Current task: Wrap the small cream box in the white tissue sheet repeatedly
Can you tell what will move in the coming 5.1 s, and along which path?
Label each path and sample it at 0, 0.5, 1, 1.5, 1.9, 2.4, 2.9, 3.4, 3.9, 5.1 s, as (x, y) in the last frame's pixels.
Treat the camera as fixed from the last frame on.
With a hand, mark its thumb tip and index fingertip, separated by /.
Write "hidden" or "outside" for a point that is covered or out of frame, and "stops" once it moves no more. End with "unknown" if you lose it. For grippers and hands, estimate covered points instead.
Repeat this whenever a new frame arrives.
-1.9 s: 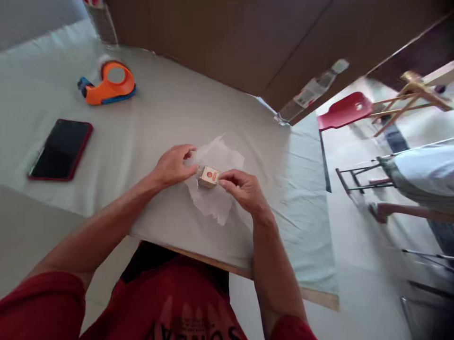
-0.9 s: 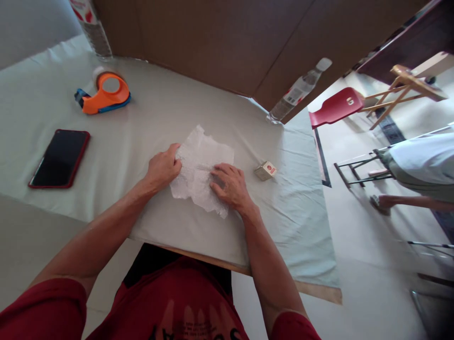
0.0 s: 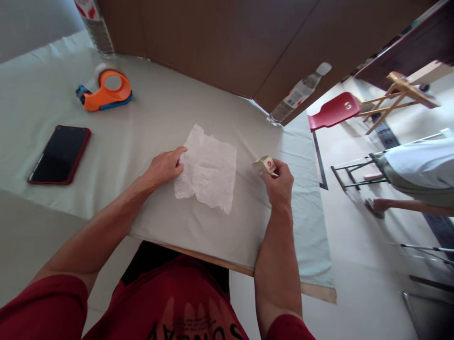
small cream box: (265, 167) (209, 174) (208, 174) (209, 173) (209, 173) (210, 175) (209, 176) (208, 177) (200, 175) (196, 174)
white tissue sheet: (206, 169) (204, 169) (209, 171) (209, 171) (217, 160) (213, 158) (213, 160) (211, 162) (210, 162) (223, 168)
left hand: (178, 164)/(187, 151) (179, 164)/(186, 153) (181, 157)/(186, 149) (193, 197)/(199, 189) (199, 174)/(198, 175) (204, 168)/(198, 171) (204, 168)/(198, 172) (202, 169)/(196, 173) (195, 170)/(193, 164) (201, 169)/(196, 167)
right hand: (260, 171)/(268, 160) (210, 183)/(211, 164) (209, 182)/(211, 164) (218, 195)/(222, 180) (222, 187)/(220, 187) (218, 174)/(220, 178) (217, 174)/(219, 178) (224, 171)/(225, 168) (200, 182)/(199, 173) (199, 181)/(202, 160)

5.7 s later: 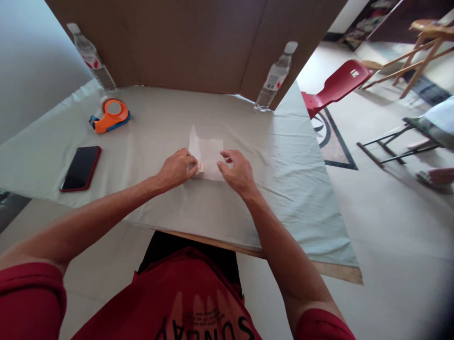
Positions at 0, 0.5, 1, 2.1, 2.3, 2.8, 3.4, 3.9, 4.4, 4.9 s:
small cream box: (199, 170) (200, 172) (205, 181) hidden hidden hidden hidden hidden (199, 182) (201, 182)
white tissue sheet: (206, 158) (207, 160) (209, 166) (205, 162) (204, 165) (206, 164) (206, 163) (203, 164) (200, 181) (201, 181)
left hand: (196, 167)/(195, 168) (196, 165)/(196, 169) (200, 177)/(201, 178) (201, 174)/(200, 173) (202, 174)/(201, 171) (204, 176)/(210, 173) (204, 176)/(210, 174) (203, 176)/(196, 154) (202, 180)/(200, 175) (201, 183)/(203, 173)
right hand: (219, 163)/(218, 155) (211, 166)/(219, 160) (214, 171)/(217, 162) (203, 183)/(199, 160) (211, 177)/(210, 157) (220, 162)/(218, 155) (207, 153)/(210, 155) (206, 156)/(207, 158) (207, 183)/(199, 182) (209, 186)/(198, 180)

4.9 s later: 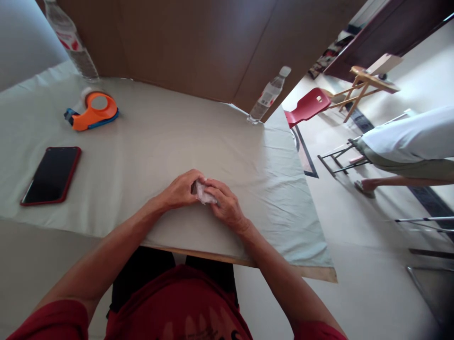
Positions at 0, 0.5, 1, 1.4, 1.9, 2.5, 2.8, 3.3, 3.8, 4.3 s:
small cream box: (204, 194) (204, 184) stops
white tissue sheet: (204, 193) (204, 180) (203, 180) (202, 180) (202, 185) stops
left hand: (203, 194)/(205, 184) (203, 176)/(198, 180) (204, 177)/(204, 170) (202, 179)/(201, 167) (201, 182)/(204, 170) (202, 182)/(204, 171) (202, 181)/(205, 172) (201, 179)/(203, 172) (199, 181)/(202, 180) (199, 180)/(201, 181)
right hand: (211, 197)/(202, 192) (201, 188)/(202, 173) (203, 182)/(203, 172) (206, 181)/(206, 172) (208, 172)/(205, 174) (208, 171)/(207, 175) (207, 174)/(207, 180) (198, 189)/(198, 177) (201, 192)/(197, 175) (201, 192)/(199, 177)

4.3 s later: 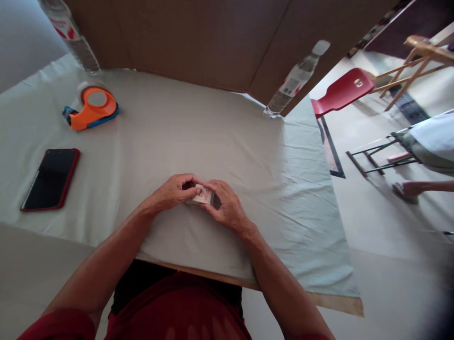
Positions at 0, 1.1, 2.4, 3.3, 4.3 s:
small cream box: (204, 195) (192, 199) (190, 205) stops
white tissue sheet: (204, 195) (201, 194) (202, 179) (206, 177) (203, 173)
left hand: (201, 190)/(204, 189) (200, 206)/(203, 172) (195, 175)/(198, 170) (192, 167)/(193, 165) (173, 165)/(172, 163)
right hand: (203, 202)/(201, 185) (207, 193)/(207, 180) (226, 148)/(227, 146) (222, 170)/(216, 176) (235, 168)/(237, 157)

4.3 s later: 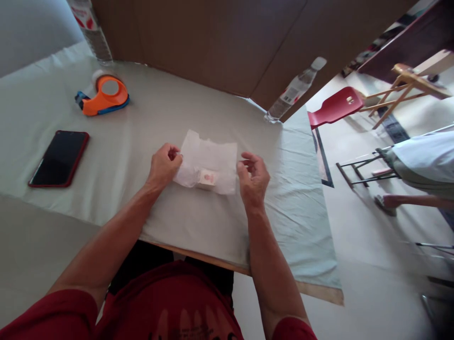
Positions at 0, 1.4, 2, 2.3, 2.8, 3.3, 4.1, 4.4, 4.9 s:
small cream box: (206, 178) (206, 178) (206, 178) (206, 178) (255, 189) (207, 181) stops
white tissue sheet: (207, 165) (206, 179) (207, 173) (209, 179) (204, 176) (204, 176) (204, 176) (204, 176) (205, 161)
left hand: (179, 155)/(179, 154) (201, 201)/(207, 168) (200, 192)/(200, 159) (199, 195)/(202, 168) (200, 195)/(203, 163) (199, 196)/(202, 162) (198, 195)/(202, 163) (190, 179)/(203, 160) (203, 185)/(204, 172)
right hand: (238, 162)/(240, 152) (260, 190)/(269, 174) (208, 197)/(215, 175) (231, 187)/(232, 175) (251, 192)/(257, 178) (207, 189)/(210, 169) (209, 187)/(212, 165) (208, 217)/(206, 199) (215, 180)/(213, 182)

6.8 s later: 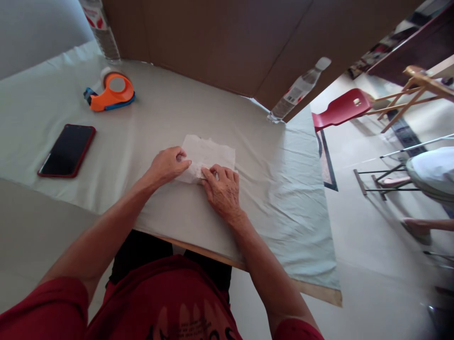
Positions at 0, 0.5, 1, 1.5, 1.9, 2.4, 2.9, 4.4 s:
small cream box: (199, 173) (200, 174) (198, 174) (198, 174) (209, 176) (211, 175) (211, 176) (217, 180)
white tissue sheet: (206, 159) (207, 160) (209, 158) (220, 159) (224, 158) (220, 165) stops
left hand: (189, 162)/(186, 159) (191, 170)/(182, 171) (194, 174)/(190, 170) (203, 168)/(201, 167) (205, 175)/(205, 175) (204, 175)/(212, 169) (204, 175)/(212, 171) (207, 181)/(219, 177)
right hand: (203, 180)/(201, 169) (203, 180)/(202, 169) (203, 180)/(202, 170) (204, 179)/(202, 172) (214, 182)/(213, 169) (227, 181)/(233, 171) (224, 176)/(235, 162) (224, 168)/(230, 159)

